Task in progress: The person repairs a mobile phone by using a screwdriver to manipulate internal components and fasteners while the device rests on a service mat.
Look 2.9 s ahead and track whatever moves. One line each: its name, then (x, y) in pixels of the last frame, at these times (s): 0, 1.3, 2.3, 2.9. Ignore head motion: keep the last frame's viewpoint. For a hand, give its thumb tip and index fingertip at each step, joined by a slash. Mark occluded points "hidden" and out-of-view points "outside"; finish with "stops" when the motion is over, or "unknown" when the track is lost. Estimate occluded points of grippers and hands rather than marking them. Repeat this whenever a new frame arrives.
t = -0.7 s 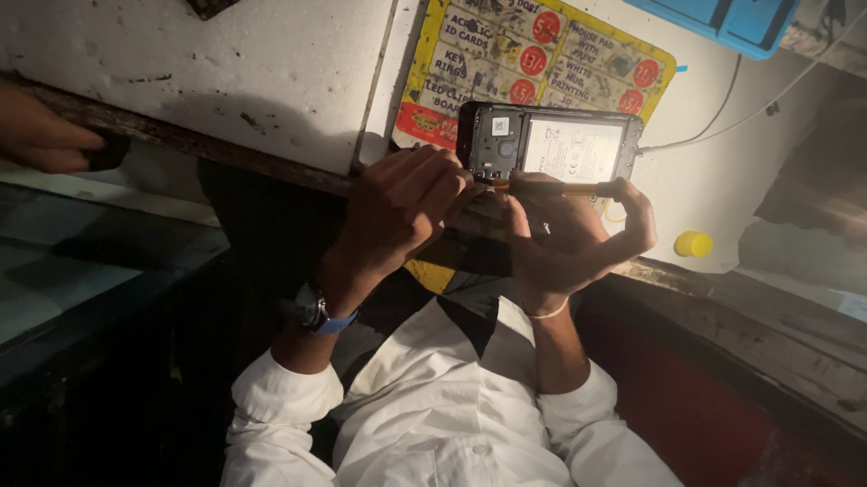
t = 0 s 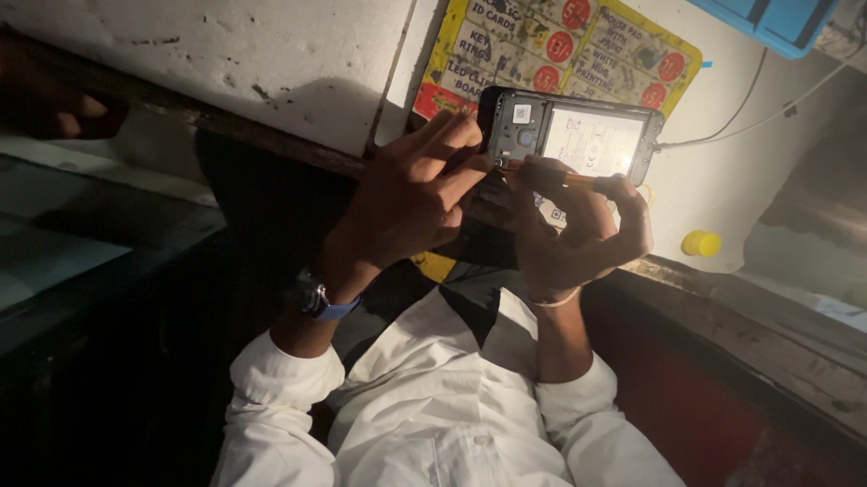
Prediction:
small orange-handled screwdriver: (553, 176) (542, 174) (536, 168) (550, 172)
left hand: (459, 187)/(482, 161) (457, 189)/(467, 168) (483, 177)/(484, 158) (482, 172)/(487, 153)
right hand: (524, 166)/(608, 171) (511, 169)/(565, 174) (514, 174)/(575, 162) (529, 179)/(589, 171)

